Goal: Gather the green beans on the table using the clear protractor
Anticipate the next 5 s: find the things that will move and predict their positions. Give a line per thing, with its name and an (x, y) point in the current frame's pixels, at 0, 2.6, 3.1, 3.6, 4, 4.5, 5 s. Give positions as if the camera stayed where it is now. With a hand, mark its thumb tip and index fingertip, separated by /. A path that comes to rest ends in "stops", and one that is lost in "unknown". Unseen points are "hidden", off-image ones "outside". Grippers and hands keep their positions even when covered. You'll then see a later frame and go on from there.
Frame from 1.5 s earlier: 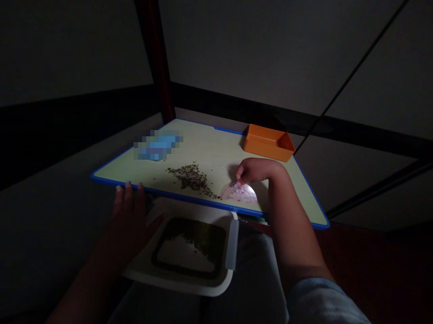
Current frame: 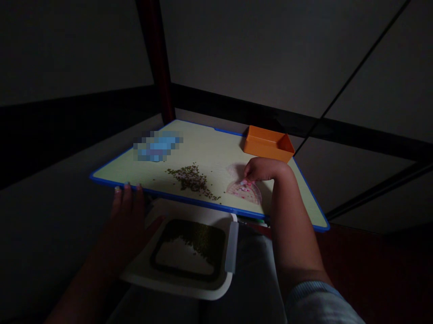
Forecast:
clear pink-tinted protractor: (244, 192) (239, 196) (238, 199) (240, 198) (238, 197) stops
right hand: (249, 183)/(246, 185) (241, 188)/(239, 191) (240, 190)/(238, 193) (242, 189)/(240, 191) (242, 189)/(239, 192) (239, 187)/(238, 190) (238, 188)/(238, 190)

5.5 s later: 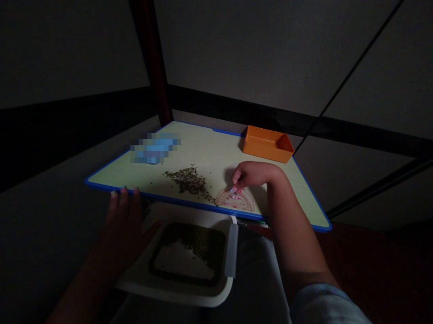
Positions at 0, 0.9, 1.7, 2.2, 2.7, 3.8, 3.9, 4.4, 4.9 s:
clear pink-tinted protractor: (235, 200) (235, 201) (235, 200) (235, 200) (233, 199) (241, 194) (243, 193) (244, 200) (237, 194)
right hand: (237, 191)/(234, 193) (238, 192)/(236, 195) (239, 192)/(236, 194) (238, 192)/(236, 195) (236, 191)/(234, 194) (247, 186)/(245, 187) (246, 185)/(246, 186) (243, 196)/(246, 197) (239, 186)/(241, 190)

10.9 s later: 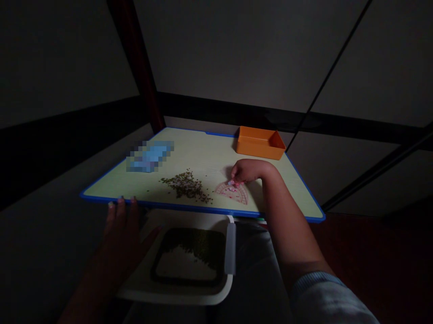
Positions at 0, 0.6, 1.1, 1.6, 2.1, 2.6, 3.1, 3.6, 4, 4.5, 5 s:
clear pink-tinted protractor: (231, 192) (229, 191) (230, 194) (229, 198) (228, 199) (226, 199) (224, 200) (229, 193) (231, 189) (230, 189) (231, 177)
right hand: (236, 185)/(234, 188) (231, 184)/(231, 187) (233, 187)/(230, 190) (230, 190)/(229, 194) (228, 192)/(230, 196) (227, 192)/(228, 196) (225, 192)/(228, 195) (230, 186)/(231, 188) (232, 182)/(234, 183) (233, 181)/(234, 183) (236, 169)/(236, 171)

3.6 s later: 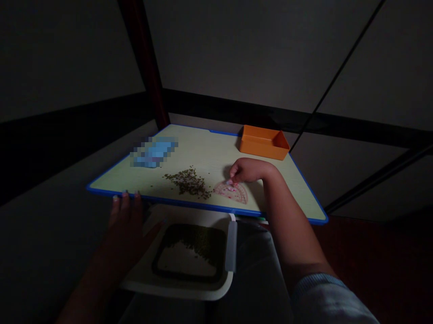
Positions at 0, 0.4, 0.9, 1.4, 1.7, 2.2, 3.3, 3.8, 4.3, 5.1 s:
clear pink-tinted protractor: (231, 191) (234, 187) (233, 187) (234, 175) (228, 174) (217, 172) (227, 185) (233, 184) (235, 190) (236, 194)
right hand: (232, 184)/(233, 186) (235, 180)/(237, 182) (235, 179)/(236, 181) (239, 168)/(239, 170) (228, 165)/(231, 168) (217, 163)/(221, 166) (224, 174)/(229, 181) (232, 175)/(236, 180) (234, 181)/(236, 186) (234, 186)/(235, 191)

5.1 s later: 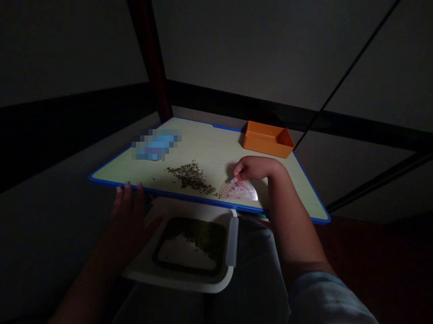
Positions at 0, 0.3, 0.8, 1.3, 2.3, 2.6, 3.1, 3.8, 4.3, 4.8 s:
clear pink-tinted protractor: (239, 190) (238, 190) (237, 191) (233, 192) (243, 186) (239, 192) (236, 193) (238, 183) (240, 175) (247, 179)
right hand: (237, 182)/(238, 187) (236, 182)/(237, 186) (234, 183)/(237, 188) (231, 184)/(234, 188) (247, 177)/(243, 180) (243, 183)/(239, 188) (240, 184)/(236, 188) (242, 175)/(243, 178) (244, 165)/(244, 170) (250, 170)/(251, 174)

